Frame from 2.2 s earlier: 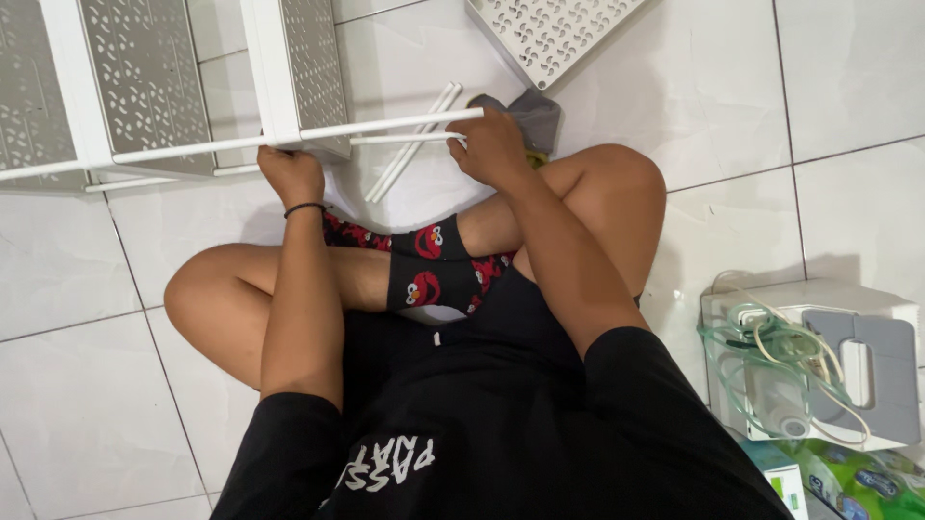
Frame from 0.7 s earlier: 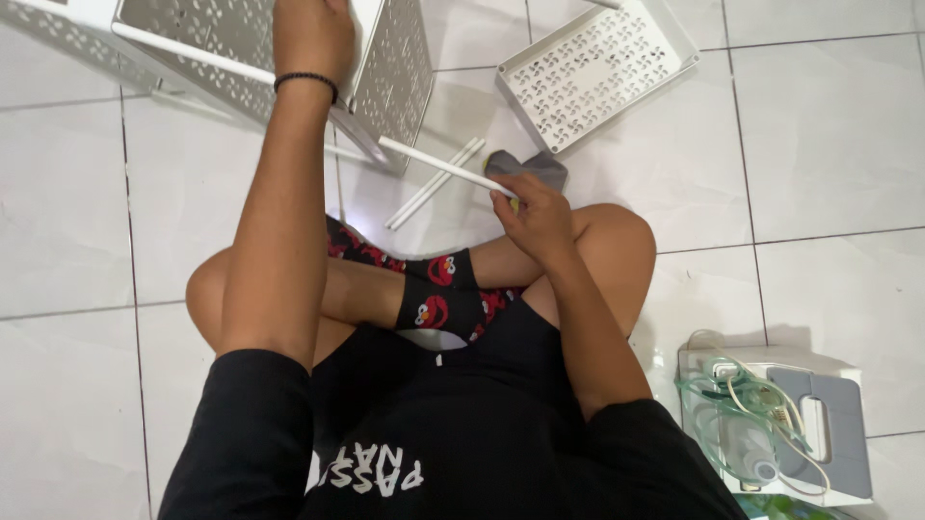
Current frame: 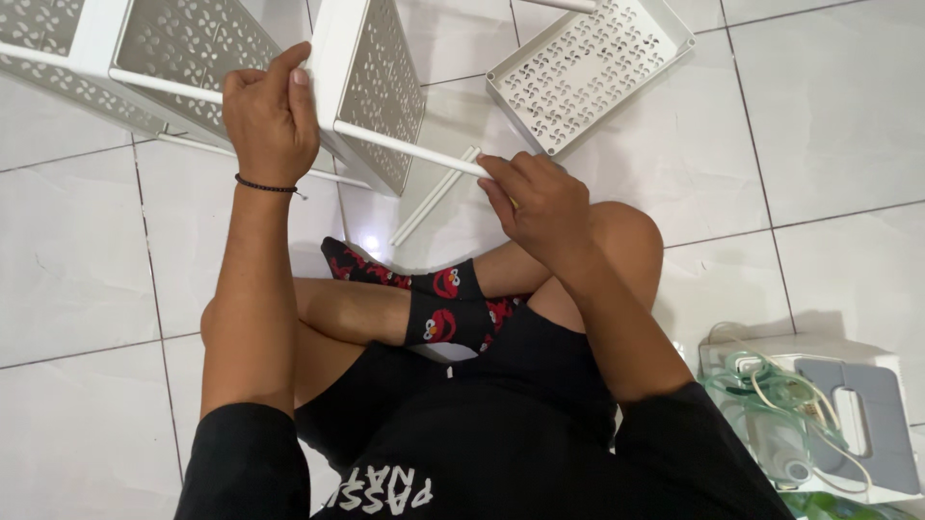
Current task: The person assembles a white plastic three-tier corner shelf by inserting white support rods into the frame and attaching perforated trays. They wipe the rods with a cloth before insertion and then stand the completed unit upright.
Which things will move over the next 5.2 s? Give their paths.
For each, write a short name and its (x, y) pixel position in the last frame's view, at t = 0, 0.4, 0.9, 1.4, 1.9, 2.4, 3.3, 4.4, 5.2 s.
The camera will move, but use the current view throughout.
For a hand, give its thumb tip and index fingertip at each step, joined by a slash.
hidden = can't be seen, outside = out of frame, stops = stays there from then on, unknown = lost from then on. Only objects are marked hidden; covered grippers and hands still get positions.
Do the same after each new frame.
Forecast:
white plastic tiered shelf: (210, 65) (197, 81) (169, 102) (120, 94) (60, 101) (46, 93) (181, 129) stops
white support rod: (426, 153) (419, 147) (414, 148) (423, 147) (418, 142) (383, 104) (356, 75) stops
white support rod: (432, 196) (432, 196) (432, 196) (432, 196) (432, 196) (432, 196) (432, 191) (446, 146) (511, 158)
gray and yellow cloth: (491, 190) (491, 190) (491, 190) (491, 190) (491, 190) (491, 190) (506, 186) (496, 192) (454, 222)
left hand: (294, 73)/(309, 48) (295, 75)/(307, 47) (296, 80)/(307, 53) (294, 76)/(300, 52) (285, 64)/(291, 38) (229, 40)/outside (402, 218)/(395, 213) (418, 202)/(433, 196) (462, 210)/(461, 230)
right hand: (482, 178)/(481, 158) (479, 172)/(478, 146) (475, 171)/(475, 141) (469, 167)/(487, 158) (454, 156)/(471, 157) (534, 151)/(535, 141) (515, 186)/(522, 174) (508, 167)/(515, 173) (481, 214)/(473, 195)

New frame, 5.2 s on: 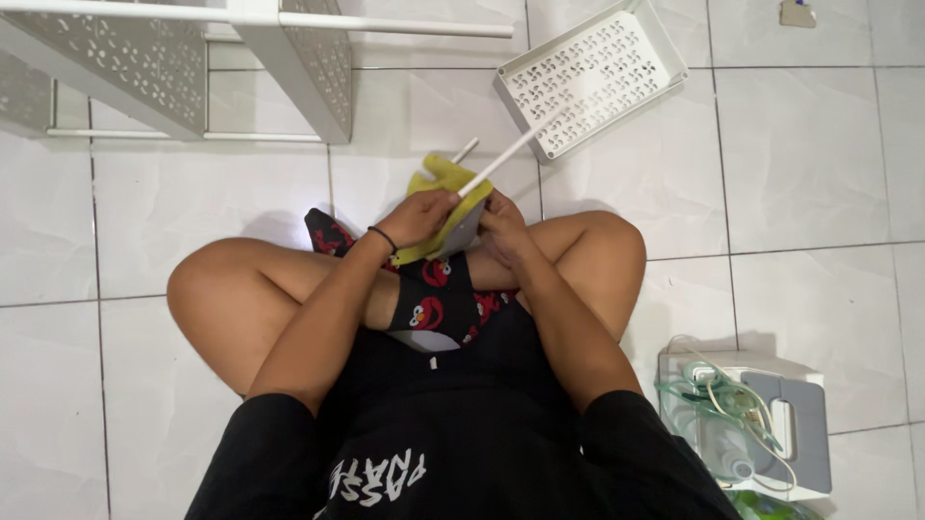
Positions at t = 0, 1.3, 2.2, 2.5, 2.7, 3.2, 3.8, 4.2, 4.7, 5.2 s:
white support rod: (509, 153) (486, 226) (498, 217) (465, 201) (457, 218) (437, 219) (439, 230) (427, 239) (407, 247) (410, 239)
gray and yellow cloth: (445, 209) (476, 200) (505, 177) (467, 184) (463, 203) (460, 205) (450, 223) (436, 231) (436, 231) (449, 223)
left hand: (455, 198)/(449, 219) (452, 278)/(445, 303) (438, 269)/(433, 253) (442, 231)/(442, 207) (458, 226)/(452, 206) (428, 226)/(424, 205) (403, 231)/(401, 221) (383, 241)/(390, 241) (334, 243)/(348, 293) (301, 243)/(317, 291)
right hand: (471, 205)/(466, 185) (514, 175)/(491, 175) (529, 176)/(510, 169) (470, 213)/(463, 196) (458, 226)/(454, 209) (442, 230)/(439, 211) (424, 230)/(423, 216) (427, 242)/(421, 236) (414, 241)/(418, 238) (426, 222)/(433, 222)

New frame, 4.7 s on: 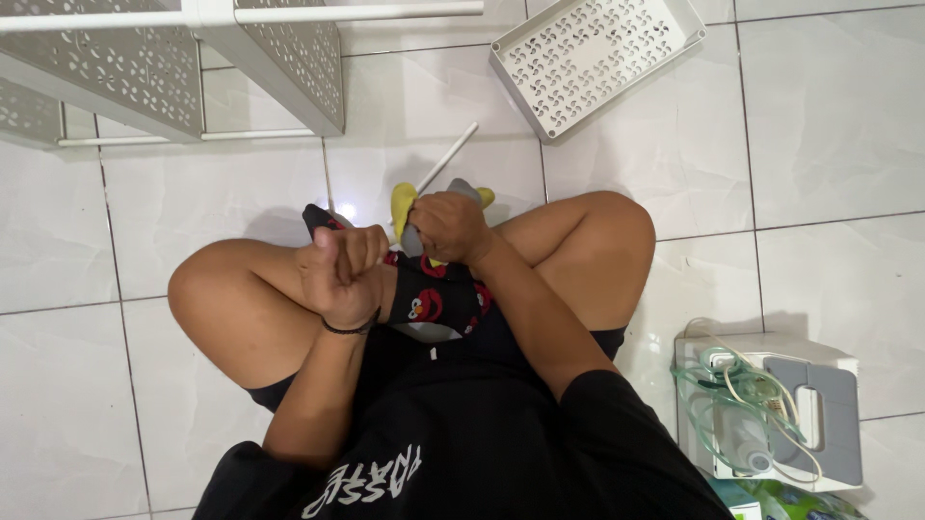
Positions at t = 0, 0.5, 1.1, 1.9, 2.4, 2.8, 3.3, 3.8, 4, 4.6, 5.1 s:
white plastic tiered shelf: (144, 65) (144, 65) (144, 65) (144, 65) (60, 13) (95, 19) (107, 58) (122, 78) (120, 81) (130, 107) (143, 107)
white support rod: (358, 12) (358, 12) (358, 12) (358, 12) outside hidden hidden hidden hidden hidden hidden
white support rod: (397, 234) (395, 227) (381, 208) (387, 160) (440, 88) (445, 82) (451, 83) (432, 104) (421, 121) (409, 142) (403, 137)
gray and yellow cloth: (429, 214) (444, 204) (458, 184) (503, 130) stops
left hand: (319, 234)/(341, 284) (286, 236)/(310, 282) (199, 227)/(246, 270) (285, 140)/(289, 139) (297, 100)/(301, 109) (297, 77)/(304, 90) (281, 53)/(288, 75) (274, 64)/(259, 63) (321, 156)/(269, 106) (338, 146)/(278, 91) (347, 150)/(288, 98)
right hand: (411, 224)/(415, 221) (424, 203)/(432, 203) (472, 162)/(474, 161) (439, 175)/(438, 159) (480, 137)/(484, 129) (482, 132)/(484, 126) (484, 133)/(487, 127) (484, 139)/(484, 127) (481, 144)/(480, 133) (469, 151)/(468, 142) (451, 144)/(445, 128)

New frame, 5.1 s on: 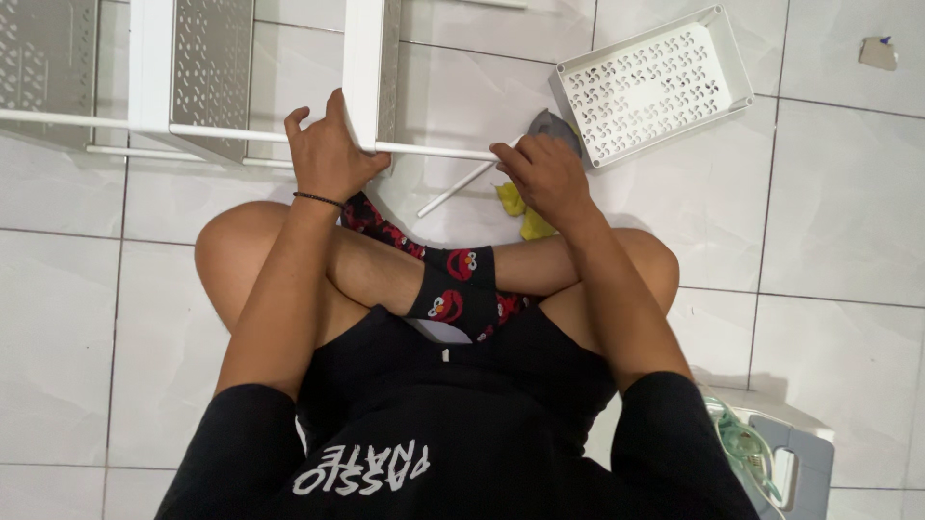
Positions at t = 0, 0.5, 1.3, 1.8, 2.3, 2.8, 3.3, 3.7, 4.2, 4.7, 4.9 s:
white plastic tiered shelf: (195, 75) (188, 81) (201, 52) (199, 68) (187, 75) (208, 32) stops
white support rod: (455, 153) (450, 154) (466, 146) (454, 157) (450, 155) (456, 132) stops
white support rod: (462, 183) (462, 183) (462, 183) (462, 183) (462, 183) (462, 183) (496, 172) (481, 156) (533, 137) (536, 174) (544, 198)
gray and yellow cloth: (542, 159) (542, 159) (542, 159) (542, 159) (542, 159) (542, 159) (561, 168) (540, 172) (516, 188) (509, 192) (510, 196)
left hand: (388, 151)/(339, 90) (386, 155)/(335, 92) (397, 158)/(336, 64) (399, 158)/(343, 71) (386, 158)/(344, 67) (396, 143)/(324, 60) (456, 216)/(451, 205) (445, 199)/(436, 192) (477, 182)/(481, 182) (495, 208)/(490, 204) (491, 215)/(488, 205)
right hand: (497, 166)/(496, 150) (481, 164)/(489, 155) (577, 130)/(568, 102) (465, 167)/(484, 157) (463, 166)/(490, 163) (573, 147)/(577, 140) (532, 192)/(544, 178) (529, 180)/(545, 166) (541, 179)/(541, 176) (530, 183)/(547, 154) (502, 213)/(501, 187)

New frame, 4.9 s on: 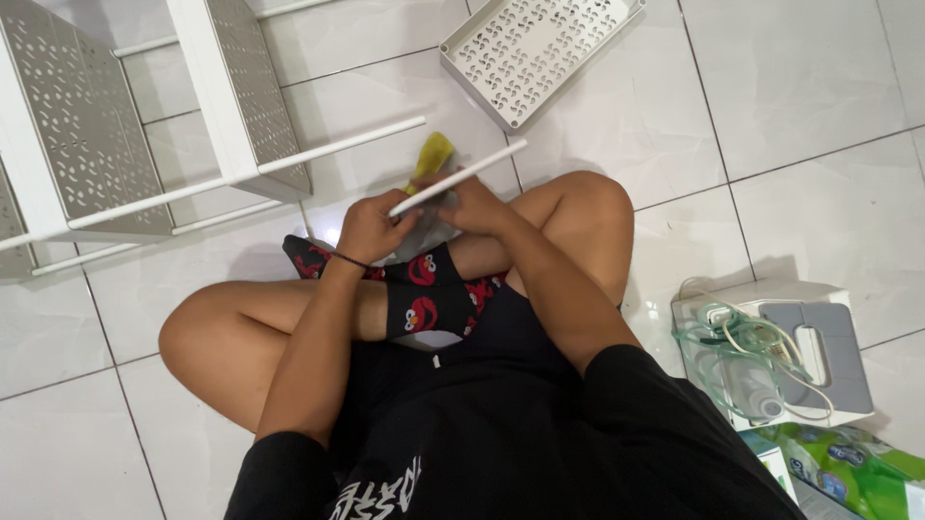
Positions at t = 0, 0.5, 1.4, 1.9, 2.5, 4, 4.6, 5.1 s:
white support rod: (457, 178) (450, 147) (452, 118) (459, 136) (465, 179) (449, 103) (385, 85) (262, 174)
gray and yellow cloth: (431, 188) (440, 190) (419, 193) (429, 187) (439, 188) (403, 190) (371, 150) (284, 73)
left hand: (417, 212)/(412, 203) (402, 194)/(409, 189) (429, 201)/(426, 216) (444, 209)/(442, 221) (442, 248)/(436, 266) (410, 193)/(418, 212) (387, 196)/(396, 186) (297, 254)/(327, 284)
right hand: (430, 207)/(419, 182) (467, 154)/(459, 163) (438, 180)/(424, 180) (455, 167)/(433, 171) (471, 150)/(446, 158) (430, 173)/(418, 177) (403, 98)/(374, 105) outside

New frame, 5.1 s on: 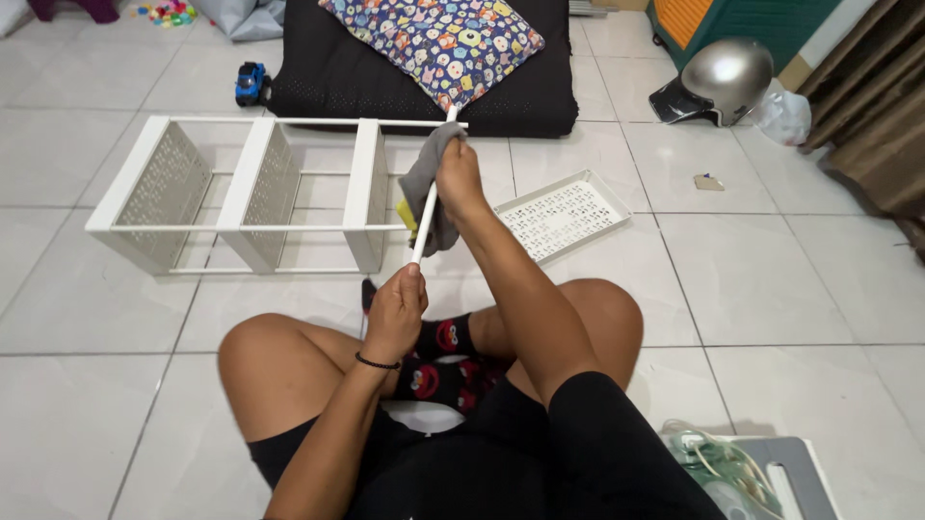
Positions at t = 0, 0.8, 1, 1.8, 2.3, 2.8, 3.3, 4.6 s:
white support rod: (434, 191) (437, 179) (434, 184) (352, 293) (349, 299) (435, 224) (465, 227) (458, 343)
gray and yellow cloth: (429, 185) (443, 208) (413, 210) (376, 291) (413, 298) (440, 295) (448, 285) (517, 309)
left hand: (413, 264)/(417, 298) (395, 246)/(390, 282) (406, 257)/(427, 280) (290, 272)/(299, 317) (207, 326)/(237, 356) (378, 283)/(388, 303) (437, 289)/(427, 296) (423, 381)/(410, 408)
right hand: (453, 134)/(430, 151) (475, 184)/(458, 182) (442, 185)/(427, 181) (368, 308)/(368, 302) (409, 314)/(402, 306) (451, 279)/(435, 284) (452, 277)/(440, 273) (552, 283)/(535, 284)

